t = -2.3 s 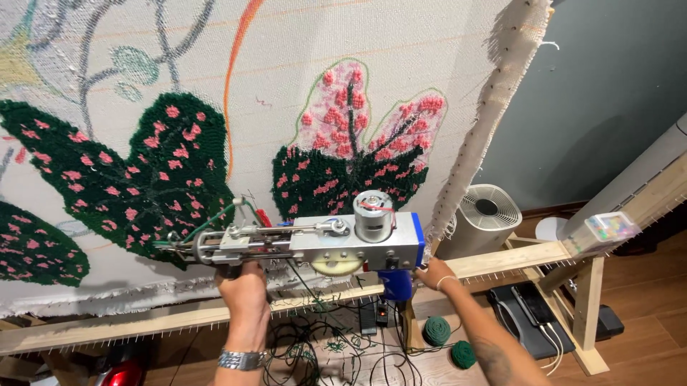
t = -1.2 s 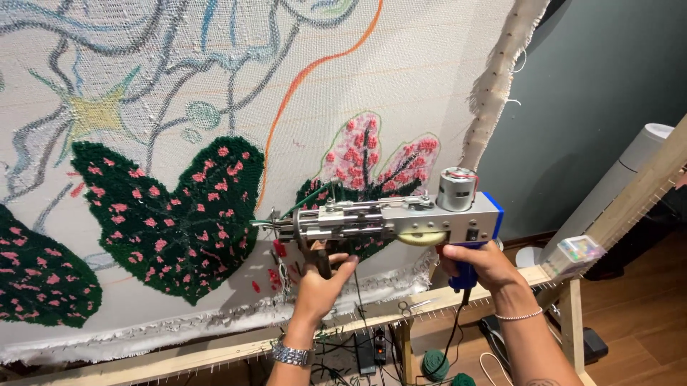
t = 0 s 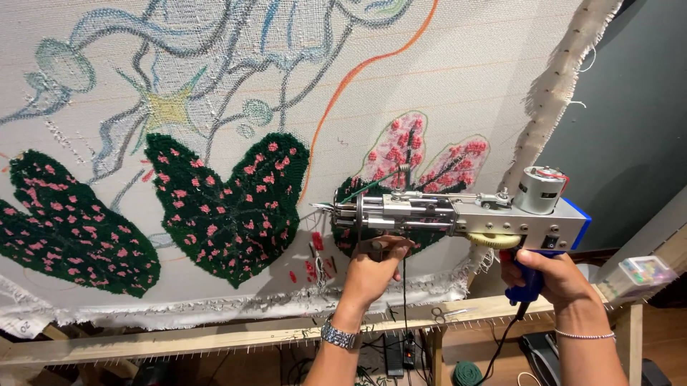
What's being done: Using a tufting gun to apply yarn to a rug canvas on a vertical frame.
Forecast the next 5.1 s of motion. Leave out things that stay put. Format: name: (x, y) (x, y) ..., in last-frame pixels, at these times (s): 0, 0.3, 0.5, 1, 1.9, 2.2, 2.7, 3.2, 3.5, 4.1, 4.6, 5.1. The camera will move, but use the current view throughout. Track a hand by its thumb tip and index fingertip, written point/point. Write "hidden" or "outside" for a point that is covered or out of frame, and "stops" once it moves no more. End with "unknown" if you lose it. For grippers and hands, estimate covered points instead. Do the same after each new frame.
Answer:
silver and blue tufting gun: (472, 220) (475, 222) (475, 223) (477, 224) (511, 235) (520, 249) (517, 266) (514, 264) (511, 261) (487, 258) (487, 257) (493, 254)
left hand: (406, 244)/(412, 243) (409, 243)/(414, 241) (411, 241)/(413, 238) (407, 241)/(410, 233) (433, 261)/(434, 264) (446, 252)/(442, 247) (449, 263)/(442, 267) (443, 262)/(437, 267) (441, 260)/(435, 265) (416, 242)/(414, 260) (413, 238)/(410, 258) (417, 233)/(411, 255)
right hand: (522, 255)/(506, 254) (530, 259)/(507, 256) (528, 265)/(502, 259) (528, 268)/(509, 267) (562, 286)/(538, 279) (560, 309)/(547, 304) (548, 323)/(545, 322) (539, 317)/(535, 317) (536, 314)/(532, 316) (500, 311)/(505, 317) (497, 307)/(499, 314) (504, 305)/(504, 311)

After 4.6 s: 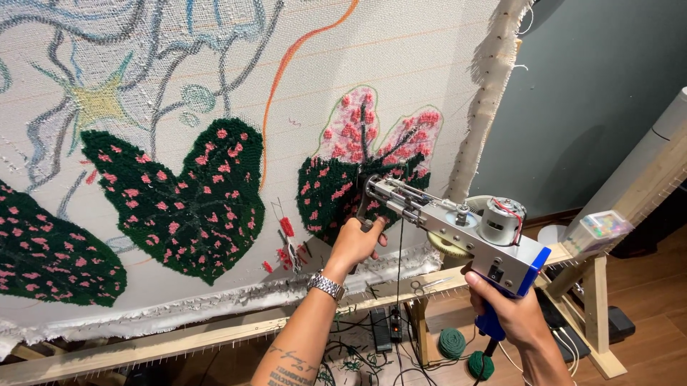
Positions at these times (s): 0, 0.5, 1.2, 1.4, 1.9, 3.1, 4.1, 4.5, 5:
silver and blue tufting gun: (456, 228) (461, 225) (484, 231) (487, 233) (513, 226) (508, 226) (517, 228) (512, 227) (495, 232)
left hand: (384, 219)/(383, 239) (387, 214)/(384, 236) (416, 230)/(411, 212) (420, 235)/(431, 224) (361, 185)/(350, 179) (359, 168)/(356, 162) (354, 172)/(340, 168) (391, 242)/(394, 238) (418, 245)/(431, 240)
right hand: (470, 276)/(472, 282) (475, 274)/(477, 280) (511, 288)/(514, 283) (515, 289)/(518, 285) (550, 291)/(540, 278) (544, 289)/(532, 271) (555, 291)/(543, 268) (553, 291)/(539, 271) (544, 289)/(520, 278)

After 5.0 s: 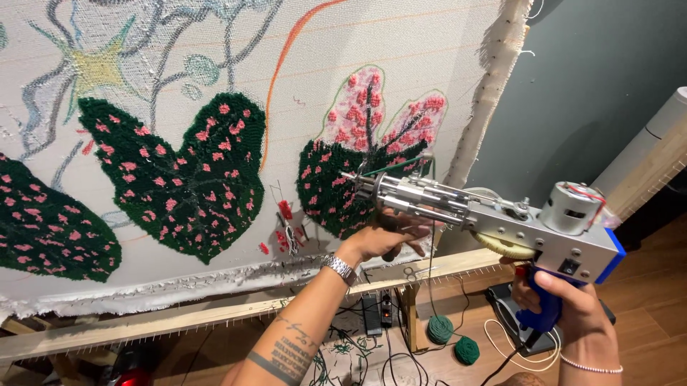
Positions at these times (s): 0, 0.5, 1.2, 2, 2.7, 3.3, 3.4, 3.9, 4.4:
silver and blue tufting gun: (496, 222) (490, 219) (491, 217) (508, 220) (507, 225) (516, 218) (515, 215) (518, 214) (519, 221)
left hand: (418, 233)/(431, 229) (410, 232)/(428, 225) (417, 229)/(429, 240) (419, 244)/(422, 247) (410, 255)/(395, 258) (364, 184)/(359, 172) (378, 181)/(377, 169) (385, 179)/(388, 171) (353, 171)/(352, 172)
right hand: (542, 278)/(518, 268) (533, 270)/(516, 263) (538, 269)/(521, 264) (555, 270)/(516, 258) (557, 277)/(518, 259) (558, 271)/(522, 255) (553, 270)/(528, 261) (560, 273)/(526, 252) (563, 276)/(531, 257)

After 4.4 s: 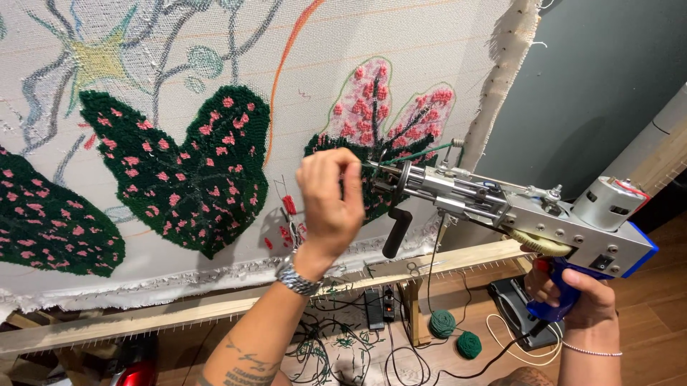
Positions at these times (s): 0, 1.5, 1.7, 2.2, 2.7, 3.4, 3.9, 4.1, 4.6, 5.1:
silver and blue tufting gun: (528, 219) (538, 215) (537, 214) (497, 218) (485, 215) (484, 212) (471, 208) (468, 214) (465, 215) (472, 210)
left hand: (362, 166)/(360, 168) (371, 225)/(358, 236) (369, 227)/(368, 228) (426, 220)/(415, 234) (416, 217)/(402, 235) (415, 215)/(399, 237) (404, 201)/(401, 216) (401, 198)/(392, 224) (399, 199)/(393, 220) (403, 195)/(397, 216)
right hand: (572, 275)/(540, 255) (581, 277)/(535, 250) (577, 275)/(552, 241) (524, 273)/(520, 268) (511, 268)/(510, 266) (512, 265)/(511, 262) (504, 276)/(493, 261) (492, 280)/(486, 266) (480, 270)/(479, 266) (488, 267)/(483, 259)

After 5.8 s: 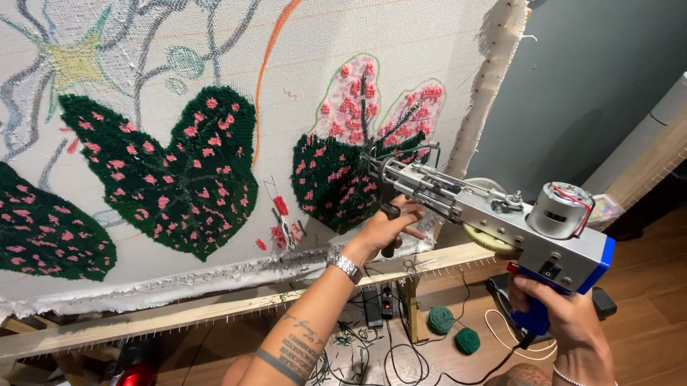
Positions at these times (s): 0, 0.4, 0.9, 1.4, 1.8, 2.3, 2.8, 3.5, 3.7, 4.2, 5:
silver and blue tufting gun: (489, 218) (504, 211) (518, 207) (515, 211) (493, 220) (490, 217) (492, 218) (478, 210) (474, 207) (459, 210) (467, 209)
left hand: (412, 212)/(418, 203) (425, 213)/(434, 205) (357, 167)/(367, 167) (370, 175)/(367, 176) (413, 212)/(416, 210) (415, 212)/(424, 206) (422, 217)/(430, 217) (420, 217)/(418, 221) (418, 210)/(419, 214) (405, 202)/(402, 204) (412, 198)/(409, 197)
right hand: (518, 280)/(517, 266) (536, 277)/(530, 261) (552, 279)/(540, 264) (550, 280)/(536, 258) (529, 283)/(516, 274) (529, 282)/(517, 267) (530, 284)/(521, 270) (510, 272)/(492, 255) (505, 272)/(494, 261) (482, 273)/(477, 261) (488, 272)/(480, 256)

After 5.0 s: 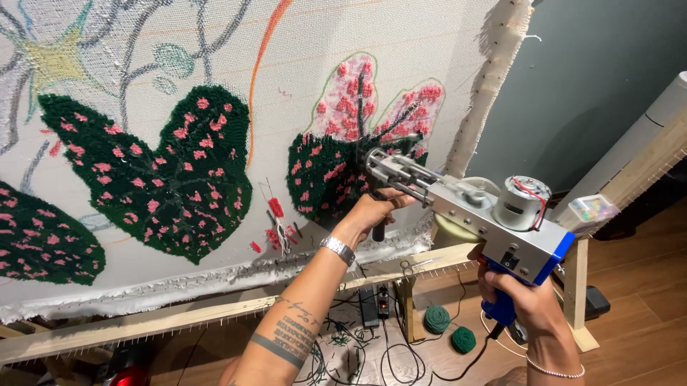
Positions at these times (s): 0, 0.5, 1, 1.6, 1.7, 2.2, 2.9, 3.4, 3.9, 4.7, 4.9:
silver and blue tufting gun: (466, 211) (485, 217) (509, 213) (397, 222) (383, 236) (334, 245) (365, 250) (364, 244) (365, 249) (371, 255) (372, 256)
small metal scissors: (416, 263) (416, 263) (416, 263) (421, 267) (422, 267) (424, 269) (467, 205) (424, 168) (418, 168) (417, 170) (407, 169)
left hand: (410, 200)/(407, 198) (423, 211)/(421, 209) (429, 207)/(444, 206) (329, 234)/(334, 224) (315, 249)/(317, 236) (264, 263)/(266, 265) (304, 246)/(295, 210) (303, 240)/(286, 201) (303, 244)/(286, 204) (310, 245)/(292, 206) (309, 246)/(292, 206)
right hand: (488, 276)/(480, 260) (525, 287)/(515, 261) (551, 288)/(522, 258) (460, 254)/(446, 247) (443, 271)/(440, 267) (438, 271)/(434, 269) (431, 205)/(431, 198) (391, 167)/(388, 158) (385, 166)/(382, 158) (385, 167)/(382, 159) (378, 164)/(376, 157)

